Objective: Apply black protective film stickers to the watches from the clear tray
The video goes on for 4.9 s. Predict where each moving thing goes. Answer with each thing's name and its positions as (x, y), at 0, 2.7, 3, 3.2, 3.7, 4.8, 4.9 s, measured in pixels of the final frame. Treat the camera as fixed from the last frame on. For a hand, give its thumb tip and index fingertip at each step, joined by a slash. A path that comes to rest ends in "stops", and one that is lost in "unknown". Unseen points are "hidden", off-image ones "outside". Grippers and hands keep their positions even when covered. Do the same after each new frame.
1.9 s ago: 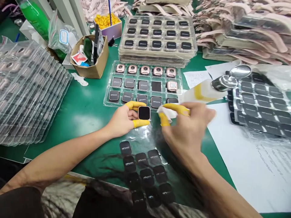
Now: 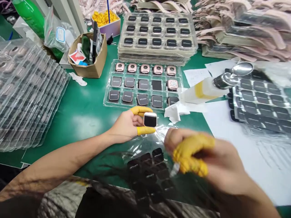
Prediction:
pink square smartwatch body: (150, 120) (159, 79) (158, 80) (158, 81) stops
pink square smartwatch body: (172, 85) (172, 85) (174, 80) (180, 77) (152, 120) (146, 119) (144, 118)
white wiping cloth: (173, 113) (173, 113) (173, 113) (173, 113) (173, 113) (152, 116) (149, 114)
clear sheet of black film stickers: (148, 171) (141, 162) (144, 165) (147, 167) stops
left hand: (157, 133)/(152, 113) (165, 72)/(157, 73) (173, 83)/(173, 81) (180, 77)/(177, 81) (167, 132)/(154, 123) (154, 134)/(150, 113) (153, 134)/(151, 114)
right hand: (164, 153)/(166, 158) (137, 133)/(138, 133) unknown

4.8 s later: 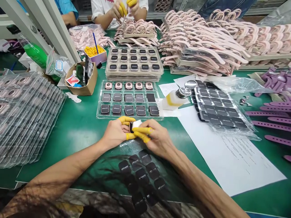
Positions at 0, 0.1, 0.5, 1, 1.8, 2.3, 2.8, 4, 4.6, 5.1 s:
pink square smartwatch body: (132, 127) (131, 126) (134, 126) (133, 126) (134, 128) (135, 129) (134, 131) (151, 95) stops
pink square smartwatch body: (149, 85) (149, 85) (149, 85) (149, 85) (149, 85) (149, 85) (149, 85) (149, 85) (150, 84) (130, 116)
white wiping cloth: (137, 124) (134, 122) (149, 121) (142, 120) (150, 117) stops
clear sheet of black film stickers: (140, 173) (140, 173) (140, 173) (140, 173) (141, 163) (141, 173) stops
black film sticker: (145, 157) (145, 157) (145, 157) (145, 157) (146, 154) (138, 130) (136, 132) hidden hidden hidden
left hand: (139, 139)/(135, 122) (139, 139)/(136, 123) (138, 138)/(135, 122) (138, 138)/(134, 122) (138, 139)/(135, 123) (137, 140)/(137, 125) (137, 140)/(138, 126) (152, 91)/(150, 92) (149, 84)/(150, 86) (141, 119)/(130, 111)
right hand: (137, 128)/(132, 128) (137, 129)/(133, 127) (139, 121)/(139, 123) (139, 120)/(138, 120) (155, 153)/(153, 154) (134, 129)/(140, 125) (134, 130)/(139, 127) (131, 139)/(132, 139) (132, 139)/(132, 138) (150, 129)/(148, 122)

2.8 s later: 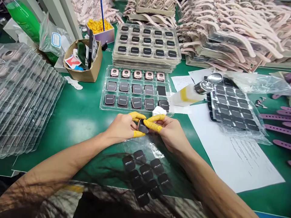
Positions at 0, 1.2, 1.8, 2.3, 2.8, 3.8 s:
pink square smartwatch body: (141, 126) (162, 88) stops
pink square smartwatch body: (161, 76) (161, 76) (163, 74) (139, 110) (144, 122) (146, 123)
white wiping cloth: (159, 111) (159, 111) (159, 111) (159, 111) (162, 121) (159, 117)
left hand: (144, 136)/(145, 121) (165, 83)/(162, 84) (162, 74)/(162, 76) (153, 115)/(140, 104) (152, 136)/(147, 117) (153, 136)/(149, 118)
right hand: (143, 126)/(147, 122) (137, 135)/(137, 134) (138, 135)/(137, 133) (162, 126)/(160, 118) (160, 120)/(159, 119) (152, 142)/(151, 133)

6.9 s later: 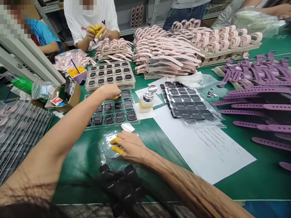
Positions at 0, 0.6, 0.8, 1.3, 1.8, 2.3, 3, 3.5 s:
pink square smartwatch body: (117, 96) (113, 137) (112, 134) (113, 136) (113, 136) (110, 131) (115, 135) (117, 135)
white wiping cloth: (128, 127) (124, 129) (122, 130) (120, 131) (116, 130) (116, 130) (110, 132) (113, 127)
left hand: (117, 96)/(116, 97) (117, 147)/(118, 133) (116, 145)/(115, 128) (116, 149)/(117, 130) (117, 149)/(118, 131) (116, 141)/(112, 125) (118, 146)/(118, 131) (119, 145)/(119, 132)
right hand: (112, 148)/(113, 145) (117, 138)/(118, 138) (121, 134)/(122, 139) (125, 133)/(123, 136) (119, 144)/(113, 138) (125, 154)/(123, 155) (116, 135)/(113, 135) (119, 131)/(118, 131)

